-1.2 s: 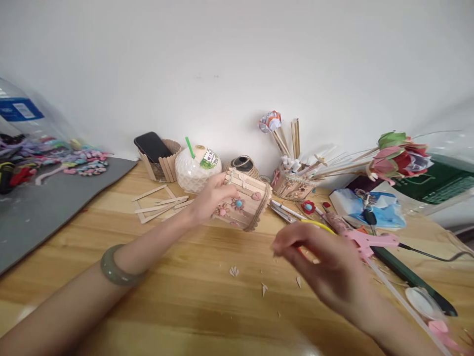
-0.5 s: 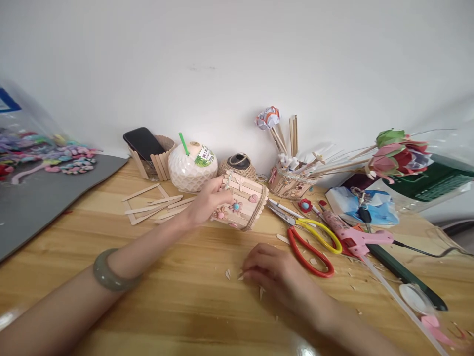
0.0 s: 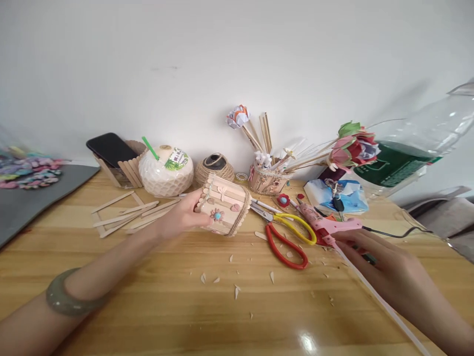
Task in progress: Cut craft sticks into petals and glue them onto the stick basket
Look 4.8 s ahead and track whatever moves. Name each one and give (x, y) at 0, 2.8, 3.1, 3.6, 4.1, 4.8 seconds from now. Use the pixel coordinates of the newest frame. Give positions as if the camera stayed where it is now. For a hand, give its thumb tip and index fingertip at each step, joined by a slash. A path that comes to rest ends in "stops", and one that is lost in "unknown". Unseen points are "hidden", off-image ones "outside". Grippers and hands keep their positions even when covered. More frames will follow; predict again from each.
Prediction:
decorated craft stick basket: (224, 206) (226, 203) (205, 195) (201, 197) (213, 212) (215, 218)
pink hot glue gun: (330, 227) (344, 236) (328, 226) stops
small wooden petal: (216, 280) (216, 280) (216, 280) (214, 278) (220, 214) (216, 214)
left hand: (217, 220)/(225, 199) (209, 201)/(210, 199) (187, 193)/(190, 192) (188, 197)/(192, 196) (202, 218)/(203, 218) (206, 225)/(209, 225)
right hand: (337, 246)/(329, 241) (332, 239)/(325, 231) (241, 264)/(234, 274) (221, 273)/(218, 284) (236, 214)/(227, 220) (237, 216)/(225, 226)

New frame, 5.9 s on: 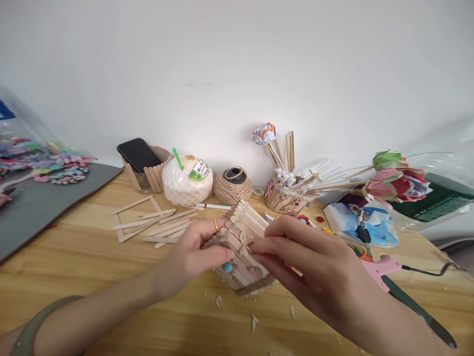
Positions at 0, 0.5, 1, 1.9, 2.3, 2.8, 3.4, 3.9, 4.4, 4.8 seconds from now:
decorated craft stick basket: (244, 249) (243, 248) (244, 243) (232, 224) (235, 228) (243, 243) stops
small wooden petal: (248, 246) (247, 246) (245, 236) (232, 215) (236, 222) hidden hidden hidden hidden hidden
small wooden petal: (252, 289) (252, 289) (250, 285) (246, 280) (265, 274) (251, 244) (247, 243) (245, 249) stops
left hand: (234, 254)/(235, 254) (234, 253)/(236, 253) (227, 240)/(228, 240) (218, 220)/(219, 220) (223, 229)/(222, 234) (235, 250)/(233, 259) (233, 250)/(230, 259) (233, 251)/(232, 257) (244, 251)/(249, 241) (245, 246)/(250, 231)
right hand: (264, 253)/(254, 256) (270, 252)/(265, 275) unknown

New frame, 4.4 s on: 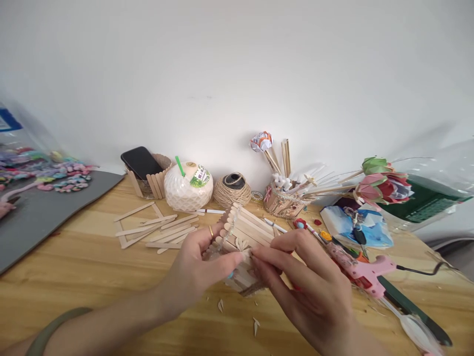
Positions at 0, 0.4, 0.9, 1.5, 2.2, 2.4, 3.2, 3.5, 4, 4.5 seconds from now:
decorated craft stick basket: (243, 247) (244, 246) (242, 246) (239, 243) (244, 240) stops
small wooden petal: (247, 254) (246, 251) (244, 250) (242, 244) (241, 242) (241, 245) (239, 245) (238, 244) hidden hidden
left hand: (244, 252)/(249, 243) (245, 248)/(249, 233) (238, 246)/(241, 237) (239, 241)/(240, 232) (235, 237)/(236, 230) (223, 238)/(236, 227) (229, 257)/(245, 223) (226, 252)/(234, 237) (235, 238)/(234, 232) (240, 252)/(240, 252)
right hand: (263, 257)/(254, 256) (263, 256)/(251, 254) (259, 252)/(249, 251) (260, 248)/(247, 246) (270, 242)/(261, 232) (263, 245)/(258, 230) (249, 240)/(258, 245) (261, 241)/(261, 235) (260, 243)/(258, 243) (271, 260)/(270, 262)

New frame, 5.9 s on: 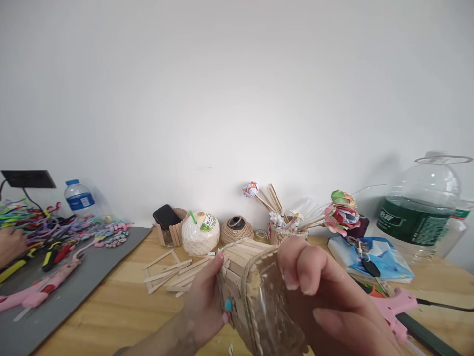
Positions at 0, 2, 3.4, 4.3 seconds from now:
decorated craft stick basket: (258, 297) (294, 279) (337, 284) (360, 289)
pink hot glue gun: (390, 309) (390, 309) outside outside
left hand: (227, 253)/(236, 266) (299, 322)/(307, 320) (350, 318)/(363, 315) (377, 321)/(382, 335)
right hand: (316, 317)/(312, 302) outside/(436, 325) outside outside

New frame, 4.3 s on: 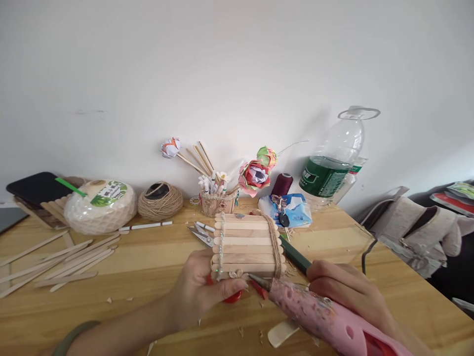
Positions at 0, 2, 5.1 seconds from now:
decorated craft stick basket: (247, 248) (161, 222) hidden
pink hot glue gun: (333, 320) hidden (326, 271)
left hand: (248, 280)/(253, 289) (157, 234)/(157, 235) unknown

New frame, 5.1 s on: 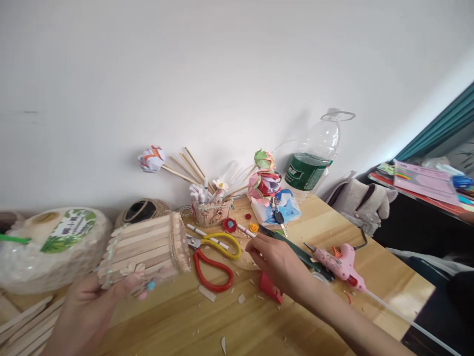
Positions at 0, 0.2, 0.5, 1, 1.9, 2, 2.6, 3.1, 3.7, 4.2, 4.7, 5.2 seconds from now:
decorated craft stick basket: hidden hidden (149, 259) (125, 252) (93, 246) (93, 247) (100, 247) (99, 253) (102, 251) (99, 257) (92, 258) (97, 258)
thin wooden sliver: hidden (243, 247) (196, 261) (110, 277) (96, 285) (94, 286) (96, 287) (86, 296) (81, 297) (87, 296) (77, 305) (86, 289)
right hand: (253, 250)/(247, 256) (243, 243)/(244, 252) (195, 248)/(194, 256) (139, 269)/(102, 289) (130, 273)/(91, 298) (132, 274)/(91, 299) (134, 281)/(97, 319) (127, 285)/(78, 335) (123, 284)/(67, 329) (118, 292)/(69, 342) (105, 312)/outside (124, 284)/(70, 329)

